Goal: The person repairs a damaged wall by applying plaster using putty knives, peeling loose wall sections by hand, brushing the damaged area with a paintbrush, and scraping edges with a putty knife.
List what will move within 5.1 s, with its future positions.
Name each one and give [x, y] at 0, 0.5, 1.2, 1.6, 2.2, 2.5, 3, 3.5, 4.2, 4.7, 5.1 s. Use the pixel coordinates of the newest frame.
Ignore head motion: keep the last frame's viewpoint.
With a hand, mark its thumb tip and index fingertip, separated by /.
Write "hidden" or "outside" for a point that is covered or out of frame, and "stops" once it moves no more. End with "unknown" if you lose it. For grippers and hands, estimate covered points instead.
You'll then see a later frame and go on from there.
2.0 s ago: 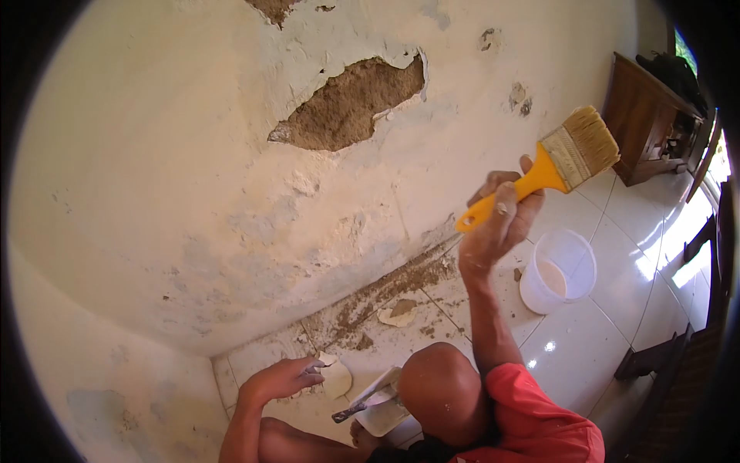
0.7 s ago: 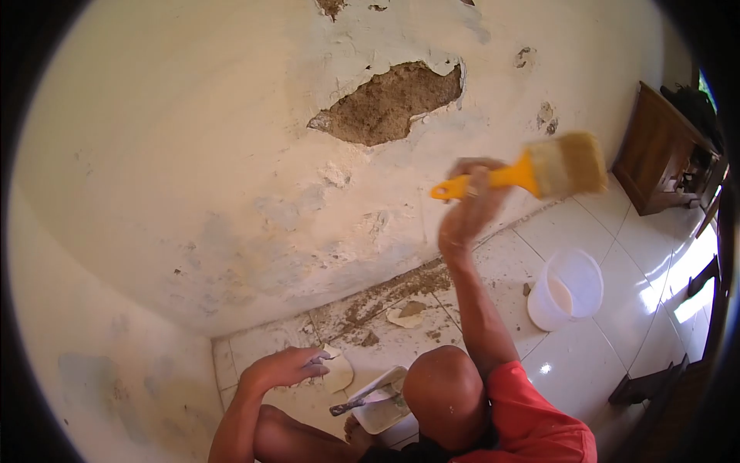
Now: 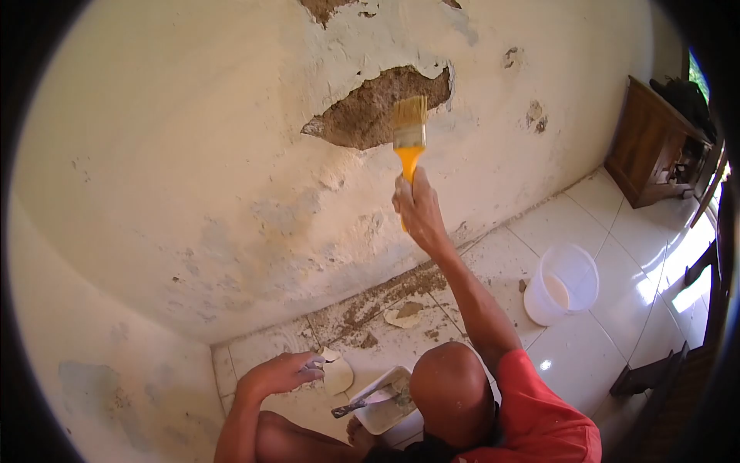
yellow-handled paintbrush: [409, 153] [408, 152] [399, 180] [373, 176] [411, 185] [390, 171] [431, 169] [418, 152] [502, 198] [563, 291] [561, 294]
right hand: [399, 183]/[402, 183] [398, 185]/[404, 187] [392, 210]/[401, 210] [380, 206]/[392, 203] [418, 208]/[430, 208] [420, 192]/[427, 191] [452, 199]/[457, 198] [424, 184]/[432, 189] [495, 224]/[500, 231] [582, 288]/[585, 288] [434, 362]/[430, 357]

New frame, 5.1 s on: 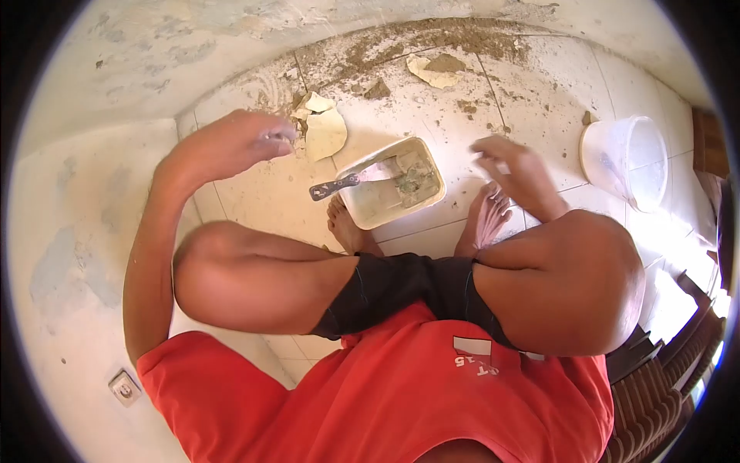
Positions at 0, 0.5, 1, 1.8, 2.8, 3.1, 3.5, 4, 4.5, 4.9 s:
yellow-handled paintbrush: [637, 180] [651, 200] stops
black-handled putty knife: [355, 178] [355, 179] [363, 73] hidden hidden hidden hidden hidden hidden hidden
left hand: [285, 152]/[286, 142] [341, 201]/[334, 182] [369, 99]/[350, 67] [357, 284]/[391, 220] [326, 231]/[338, 168] [318, 232]/[328, 174] [306, 237]/[317, 182] [294, 230]/[304, 176] [283, 236]/[290, 182] [273, 234]/[277, 183]
right hand: [481, 160]/[477, 150] [377, 202]/[373, 205] [373, 59]/[342, 79] unknown

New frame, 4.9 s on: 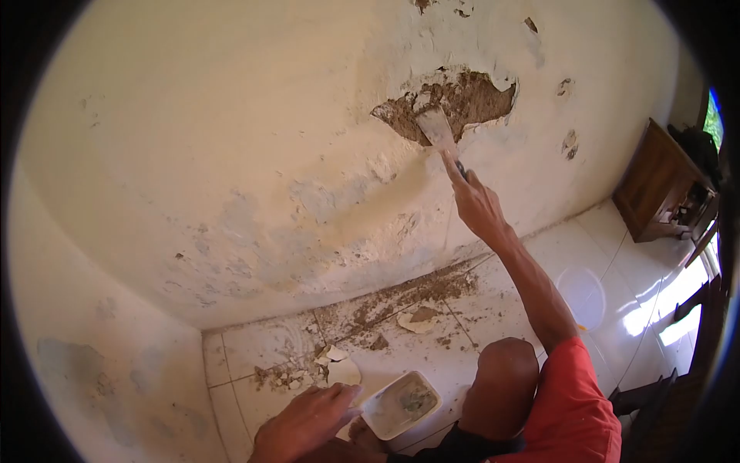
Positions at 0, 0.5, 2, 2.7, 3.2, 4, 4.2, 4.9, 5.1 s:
black-handled putty knife: [446, 148] [426, 133] [456, 146] [433, 117] [434, 125] [458, 164] [477, 201] [489, 277] [470, 318]
right hand: [464, 189]/[448, 153] [446, 171]/[427, 134] [469, 192]/[460, 153] [450, 158]/[436, 118] [452, 163]/[439, 128] [473, 200]/[464, 168] [483, 231]/[482, 201] [491, 293]/[485, 289] [470, 331]/[474, 326]

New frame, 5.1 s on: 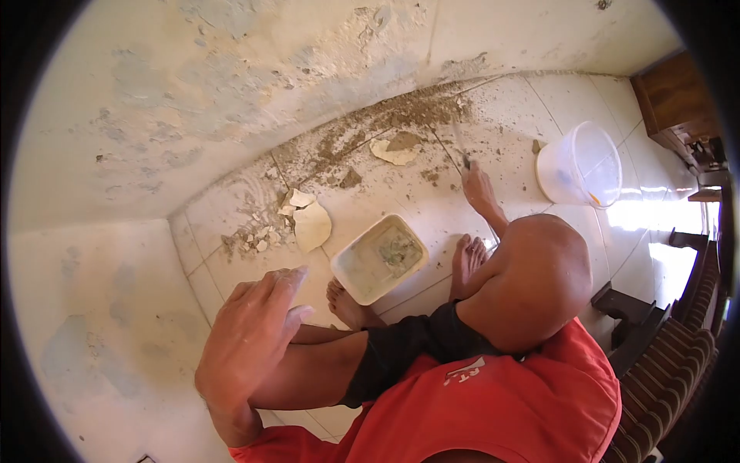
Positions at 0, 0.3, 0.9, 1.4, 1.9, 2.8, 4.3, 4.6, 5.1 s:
black-handled putty knife: [462, 152] [463, 154] [461, 171] [457, 187] [450, 198] [446, 204] [441, 177] [429, 196] [423, 197]
wide green-stained scraper: [398, 248] [398, 248] [398, 248] [398, 248] [402, 247] [395, 249] [365, 219] [354, 208] [340, 168]
left hand: [300, 312]/[298, 271] [299, 310]/[297, 271] [304, 259]/[304, 248] [381, 266]/[382, 258] [392, 260]/[388, 252] [397, 262]/[388, 264] [342, 208]/[348, 207] [329, 200]/[336, 199] [319, 180]/[319, 181]
right hand: [463, 168]/[467, 163] [461, 171]/[466, 173] [471, 183]/[463, 185] [466, 197]/[456, 200] [467, 205]/[442, 215] [459, 212]/[439, 220] [447, 192]/[441, 175] [455, 199]/[435, 187] [436, 215]/[428, 193]

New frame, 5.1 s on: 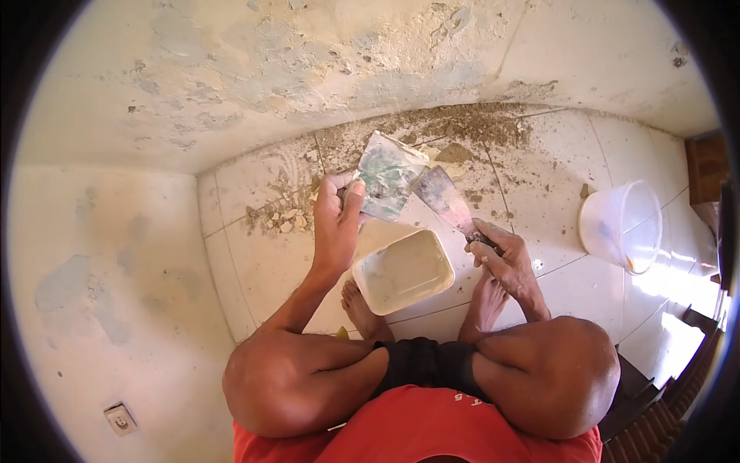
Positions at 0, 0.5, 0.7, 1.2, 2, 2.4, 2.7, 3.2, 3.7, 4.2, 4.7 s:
black-handled putty knife: [465, 225] [461, 226] [463, 223] [469, 222] [502, 202] [650, 58] [650, 48] hidden outside outside [651, 24]
wide green-stained scraper: [386, 176] [397, 184] [387, 190] [402, 167] [377, 182] [217, 179] [209, 256] [256, 249] [260, 243] [265, 244] [275, 241]
left hand: [360, 184]/[359, 183] [372, 205]/[365, 191] [379, 214]/[376, 199] [376, 194]/[377, 183] [354, 207]/[358, 193] [187, 217]/[180, 204] [174, 293]/[168, 270] [206, 279]/[203, 263] [206, 270]/[202, 254] [211, 276]/[207, 255] [217, 271]/[213, 249]
right hand: [474, 248]/[471, 220] [473, 248]/[468, 224] [478, 247]/[470, 225] [483, 244]/[471, 233] [510, 233]/[496, 220] [647, 77]/[637, 43] [653, 55]/[637, 25] unknown

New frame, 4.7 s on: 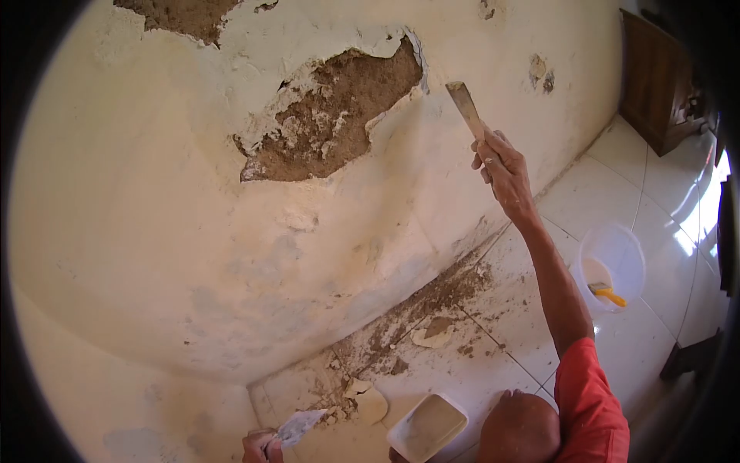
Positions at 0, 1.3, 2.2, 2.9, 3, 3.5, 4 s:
black-handled putty knife: [478, 130] [451, 34] [454, 37] [466, 22] [478, 24] [451, 20] [429, 31]
wide green-stained scraper: [298, 426] [299, 425] [304, 418] [309, 419] [305, 422] [307, 414] [312, 418]
left hand: [273, 442]/[270, 433] [274, 437]/[268, 433] [282, 433]/[279, 423] [281, 435]/[280, 426] [280, 434]/[278, 425] [285, 428]/[283, 422] [289, 433]/[289, 427]
right hand: [483, 149]/[475, 119] [423, 51]/[447, 34] [458, 36]/[465, 31] [466, 23]/[476, 20] [474, 22]/[484, 21] [450, 24]/[464, 19] [431, 29]/[446, 26]

